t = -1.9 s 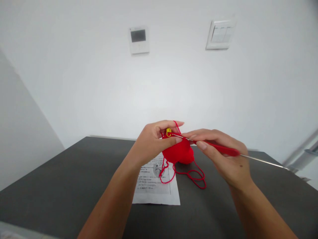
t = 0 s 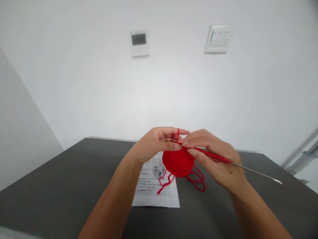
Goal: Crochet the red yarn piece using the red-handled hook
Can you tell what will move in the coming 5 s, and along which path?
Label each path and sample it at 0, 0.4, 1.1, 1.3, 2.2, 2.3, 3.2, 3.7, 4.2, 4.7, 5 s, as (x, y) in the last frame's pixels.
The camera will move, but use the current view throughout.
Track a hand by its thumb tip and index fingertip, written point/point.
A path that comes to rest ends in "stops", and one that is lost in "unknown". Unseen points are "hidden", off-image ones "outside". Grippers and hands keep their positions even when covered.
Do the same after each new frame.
red-handled crochet hook: (217, 157) (218, 158) (231, 157) (229, 153) (227, 153) (227, 150) (239, 157) (220, 158) (207, 163) (219, 148) (224, 144)
red crochet piece with yellow marker: (178, 160) (168, 157) (156, 157) (158, 156) (175, 155) (174, 155) (174, 157) (178, 151) (183, 150) (170, 146) (175, 155)
left hand: (184, 149)/(190, 134) (182, 148)/(185, 129) (173, 151)/(181, 138) (174, 152)/(181, 140) (179, 141)/(182, 134) (178, 141)/(181, 134) (178, 144)/(184, 137) (179, 138)/(184, 129) (188, 136)/(186, 126) (173, 137)/(179, 134) (177, 144)/(178, 142)
right hand: (188, 151)/(182, 150) (190, 152)/(183, 148) (202, 154)/(196, 153) (204, 153)/(199, 152) (198, 146)/(197, 144) (200, 145)/(200, 143) (204, 150)/(203, 155) (193, 147)/(187, 148) (189, 148)/(184, 144) (194, 143)/(189, 143) (200, 143)/(195, 143)

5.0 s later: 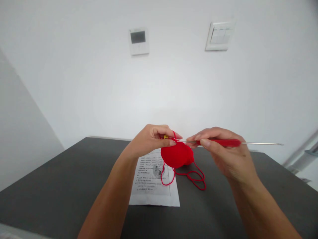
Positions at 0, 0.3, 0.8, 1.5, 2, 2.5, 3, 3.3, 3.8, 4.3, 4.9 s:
red-handled crochet hook: (225, 143) (221, 158) (222, 155) (200, 163) (218, 156) (232, 152) (229, 156) (229, 156) (234, 158) (224, 160) (229, 148)
red crochet piece with yellow marker: (175, 154) (179, 159) (175, 155) (179, 150) (176, 158) (160, 160) (154, 162) (153, 163) (164, 157) (170, 156) (171, 155)
left hand: (177, 143)/(178, 141) (182, 148)/(177, 147) (183, 142)/(185, 127) (186, 138)/(184, 120) (186, 148)/(192, 130) (174, 147)/(186, 132) (170, 154)/(182, 141) (169, 153)/(181, 141) (178, 150)/(172, 146) (184, 147)/(185, 127) (178, 142)/(182, 134)
right hand: (200, 141)/(196, 142) (193, 152)/(185, 150) (192, 148)/(183, 147) (183, 146)/(179, 142) (189, 150)/(184, 146) (202, 149)/(199, 145) (200, 155)/(197, 153) (199, 156)/(195, 153) (201, 152)/(195, 150) (192, 151)/(184, 150) (204, 143)/(200, 144)

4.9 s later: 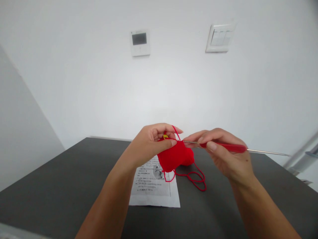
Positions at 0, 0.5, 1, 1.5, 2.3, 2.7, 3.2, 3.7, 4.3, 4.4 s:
red-handled crochet hook: (229, 147) (234, 156) (220, 159) (201, 155) (231, 148) (224, 156) (221, 154) (203, 162) (202, 160) (200, 161)
red crochet piece with yellow marker: (171, 155) (173, 151) (180, 149) (181, 148) (178, 157) (179, 152) (180, 153) (182, 148) (183, 148) (184, 148)
left hand: (179, 142)/(183, 133) (175, 141)/(182, 135) (183, 137)/(182, 123) (180, 133)/(181, 121) (180, 146)/(177, 144) (183, 144)/(183, 144) (187, 141)/(187, 125) (185, 135)/(183, 119) (187, 133)/(184, 117) (189, 133)/(186, 118)
right hand: (205, 143)/(200, 144) (200, 147)/(195, 152) (193, 148)/(185, 144) (186, 143)/(180, 138) (200, 144)/(194, 144) (195, 150)/(185, 148) (193, 146)/(184, 145) (186, 147)/(179, 142) (186, 144)/(181, 139) (185, 145)/(180, 141)

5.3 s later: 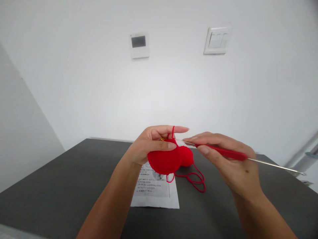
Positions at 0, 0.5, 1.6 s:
red-handled crochet hook: (231, 153) (237, 155) (236, 163)
left hand: (178, 147)/(186, 130) (175, 151)/(188, 136) (183, 151)/(177, 146)
right hand: (196, 147)/(190, 143) (205, 150)/(200, 147) (200, 154)/(193, 152)

